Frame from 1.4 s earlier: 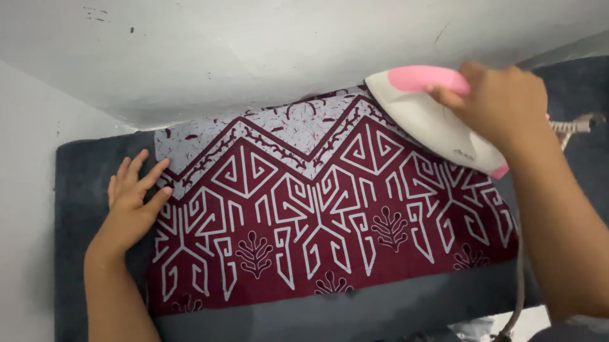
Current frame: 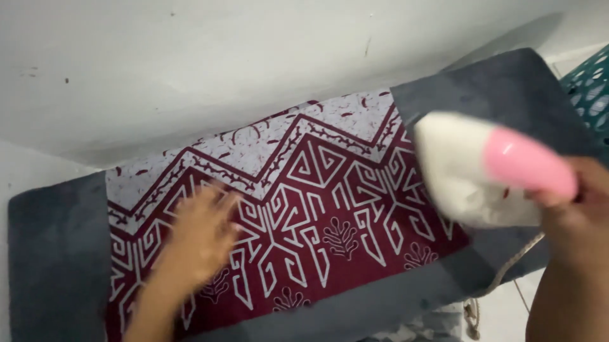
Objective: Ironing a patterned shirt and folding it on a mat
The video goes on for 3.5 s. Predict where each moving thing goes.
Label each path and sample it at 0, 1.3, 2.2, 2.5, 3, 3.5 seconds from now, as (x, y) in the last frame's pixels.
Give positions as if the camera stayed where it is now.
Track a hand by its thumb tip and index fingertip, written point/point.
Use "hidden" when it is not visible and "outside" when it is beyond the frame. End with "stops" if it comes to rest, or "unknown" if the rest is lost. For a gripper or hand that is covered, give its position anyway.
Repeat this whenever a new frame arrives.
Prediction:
white and pink iron: (495, 173) (556, 168) (518, 153) stops
maroon and white patterned shirt: (276, 214) (276, 214) (280, 205) (282, 184) (256, 106) (240, 96)
left hand: (236, 228)/(237, 193) (386, 284)/(388, 237) (168, 270)/(143, 276) (114, 193)/(135, 182) (82, 143)/(114, 122) (100, 122)/(129, 105)
right hand: (534, 193)/(538, 183) outside (421, 203)/(430, 209) (459, 99)/(434, 96) (427, 56)/(387, 52) (344, 59)/(328, 47)

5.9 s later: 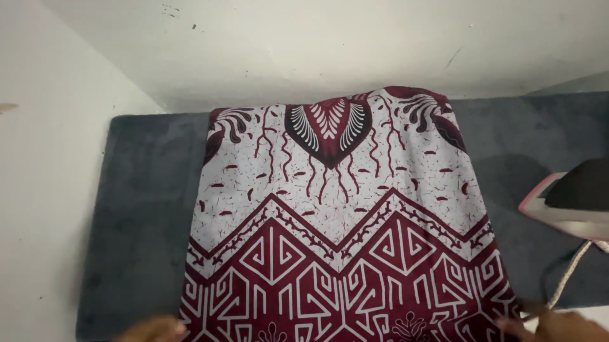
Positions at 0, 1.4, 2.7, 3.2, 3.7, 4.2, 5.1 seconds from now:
maroon and white patterned shirt: (338, 223) (327, 216) (327, 216) (323, 221) (329, 231) stops
right hand: (506, 325)/(526, 316) (492, 93)/(486, 102) (485, 104)/(492, 80) (473, 179)/(497, 154) (519, 330)/(516, 316) (469, 336)/(496, 297) (535, 326)/(559, 318)

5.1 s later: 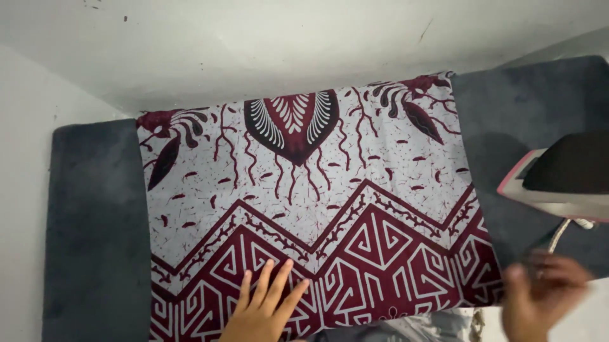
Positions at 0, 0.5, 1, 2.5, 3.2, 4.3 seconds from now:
white and pink iron: (561, 178) (561, 178) (468, 223) (414, 87) (436, 115) (463, 76)
left hand: (305, 326)/(303, 279) (353, 241)/(345, 184) (304, 159)/(292, 123) (286, 159)/(285, 133) (285, 159)/(284, 133) (281, 160)/(280, 134)

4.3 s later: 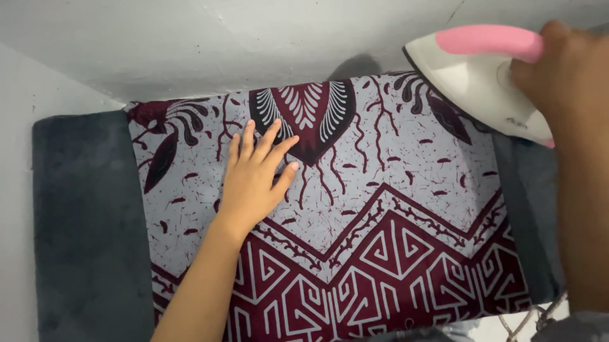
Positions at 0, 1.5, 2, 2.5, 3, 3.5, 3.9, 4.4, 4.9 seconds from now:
white and pink iron: (485, 81) (478, 292) (508, 213) (486, 244) (396, 275) (343, 327) (340, 230) (341, 108) (306, 151)
left hand: (295, 167)/(295, 139) (293, 167)/(292, 140) (291, 168)/(291, 141) (290, 169)/(290, 142) (280, 169)/(279, 143) (255, 173)/(255, 145) (246, 173)/(243, 144) (238, 168)/(228, 137) (226, 156)/(209, 127)
right hand: (533, 60)/(549, 54) (503, 326)/(508, 304) (548, 207)/(567, 211) (509, 242)/(543, 243) (400, 298)/(429, 261) outside/(354, 320) (333, 253)/(351, 215) (330, 94)/(365, 74) (296, 131)/(332, 122)

